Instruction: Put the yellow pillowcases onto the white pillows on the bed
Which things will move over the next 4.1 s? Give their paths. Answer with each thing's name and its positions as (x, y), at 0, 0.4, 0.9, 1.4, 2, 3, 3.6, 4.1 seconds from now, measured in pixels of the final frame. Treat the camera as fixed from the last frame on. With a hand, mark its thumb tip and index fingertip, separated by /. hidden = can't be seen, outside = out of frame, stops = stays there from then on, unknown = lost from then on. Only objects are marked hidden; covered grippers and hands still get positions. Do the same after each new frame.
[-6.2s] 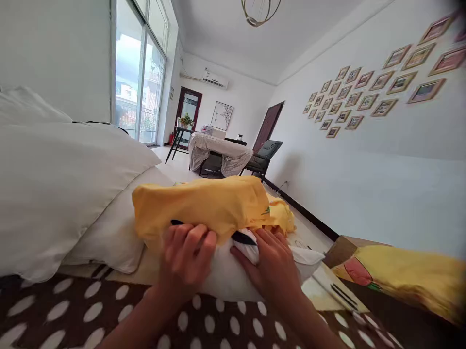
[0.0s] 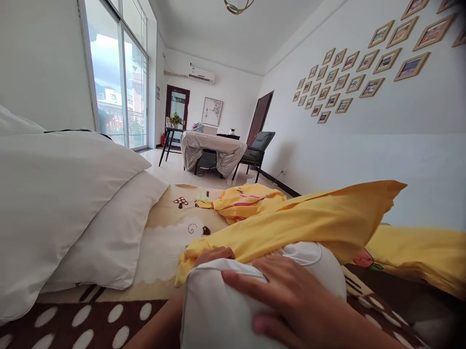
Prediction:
white pillow: (251, 296) (265, 342) (268, 330) (256, 287) (241, 260) (242, 252) (251, 250) (275, 259)
yellow pillowcase: (299, 225) (313, 252) (307, 244) (319, 222) (288, 206) (274, 199) (261, 203) (264, 221)
left hand: (238, 260)/(234, 263) (238, 273)/(237, 265) (229, 281)/(239, 279) (212, 246)/(211, 248) (209, 228)/(207, 228) (202, 236)/(209, 228) (209, 238)/(214, 233) (232, 260)/(240, 258)
right hand: (256, 323)/(228, 276) (262, 329)/(245, 280) (271, 284)/(260, 283) (298, 295)/(298, 264) (219, 262)/(243, 250) (238, 267)/(227, 246) (212, 257)/(212, 244) (230, 252)/(226, 253)

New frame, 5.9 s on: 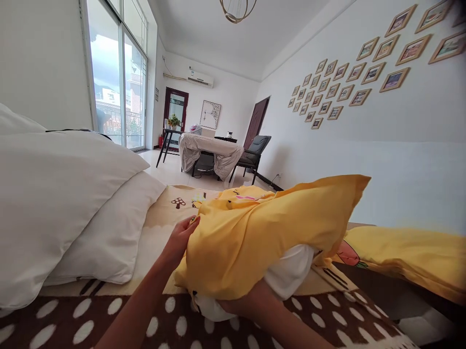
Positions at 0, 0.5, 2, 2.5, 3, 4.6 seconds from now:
white pillow: (280, 269) (263, 252) (212, 303) (208, 311) (202, 320) (220, 248)
yellow pillowcase: (266, 231) (242, 217) (245, 241) (265, 292) (259, 252) (233, 226)
left hand: (201, 217)/(204, 225) (189, 213)/(192, 208) (128, 190)/(117, 210) (166, 198)/(159, 205) (86, 169)/(81, 198) (206, 217)/(211, 216)
right hand: (210, 292)/(205, 268) (207, 251)/(202, 227) (325, 214)/(324, 223) (309, 234)/(320, 261) (351, 194)/(354, 217) (283, 224)/(273, 219)

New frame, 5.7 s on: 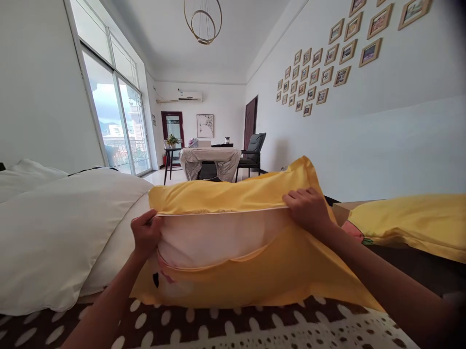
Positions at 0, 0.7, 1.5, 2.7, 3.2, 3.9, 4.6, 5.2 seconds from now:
white pillow: (215, 238) (216, 236) (228, 224) (209, 174) (216, 243) (219, 254) (206, 294) (202, 275)
yellow pillowcase: (237, 252) (232, 264) (235, 255) (216, 203) (227, 215) (232, 220) (244, 236) (242, 230)
left hand: (158, 217)/(151, 229) (180, 263)/(182, 260) (194, 238)/(183, 246) (152, 207)/(140, 219) (174, 256)/(169, 261) (171, 226)/(177, 224) (179, 270)/(184, 275) (179, 245)/(184, 251)
right hand: (295, 203)/(290, 207) (204, 276)/(215, 281) (207, 240)/(215, 241) (277, 190)/(296, 201) (271, 246)/(277, 253) (291, 250)/(289, 254) (188, 202)/(192, 196) (176, 178)/(176, 186)

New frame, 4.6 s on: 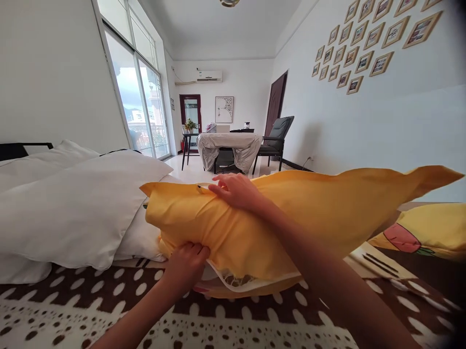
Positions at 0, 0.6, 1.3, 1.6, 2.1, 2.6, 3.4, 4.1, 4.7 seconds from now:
white pillow: (226, 281) (223, 263) (226, 276) (199, 275) hidden hidden hidden hidden (194, 260)
yellow pillowcase: (269, 228) (270, 222) (264, 229) (257, 236) (253, 235) (253, 231) (246, 223) (244, 223) (252, 225)
left hand: (197, 253)/(203, 258) (198, 229)/(203, 235) (204, 263)/(202, 271) (145, 201)/(140, 194) (169, 190)/(172, 196) (155, 203)/(155, 202) (168, 208)/(167, 216) (160, 210)/(162, 221) (171, 203)/(174, 210)
right hand: (208, 187)/(212, 181) (198, 159)/(197, 168) (177, 187)/(175, 190) (159, 173)/(172, 187) (141, 166)/(136, 171) (160, 179)/(169, 183) (156, 162)/(166, 171) (159, 166)/(168, 168) (194, 206)/(187, 199)

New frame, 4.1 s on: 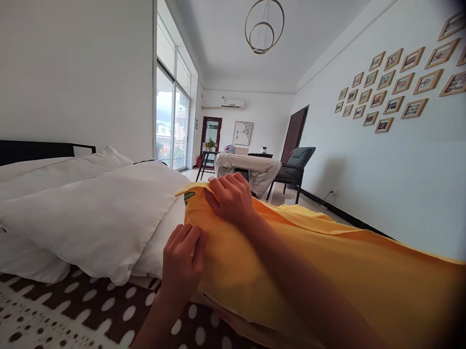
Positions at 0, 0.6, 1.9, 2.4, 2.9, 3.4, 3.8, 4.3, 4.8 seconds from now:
white pillow: hidden (234, 303) (264, 306) (261, 307) (246, 295) (235, 302) (234, 309) (232, 310) hidden
yellow pillowcase: (302, 271) (308, 274) (313, 262) (314, 266) (313, 264) (300, 272) (309, 276) (304, 276) (293, 282)
left hand: (203, 234)/(203, 246) (208, 226)/(209, 234) (192, 220)/(193, 215) (195, 227)/(194, 229) (195, 229)/(194, 228) (186, 227)/(184, 227) (185, 225)/(188, 221) (193, 223)/(193, 219) (191, 225)/(188, 218)
right hand: (206, 188)/(211, 190) (235, 236)/(229, 226) (287, 256)/(278, 257) (282, 254)/(282, 258) (236, 241)/(235, 229) (194, 262)/(196, 267) (203, 211)/(206, 189) (204, 210)/(204, 207) (204, 204)/(211, 212)

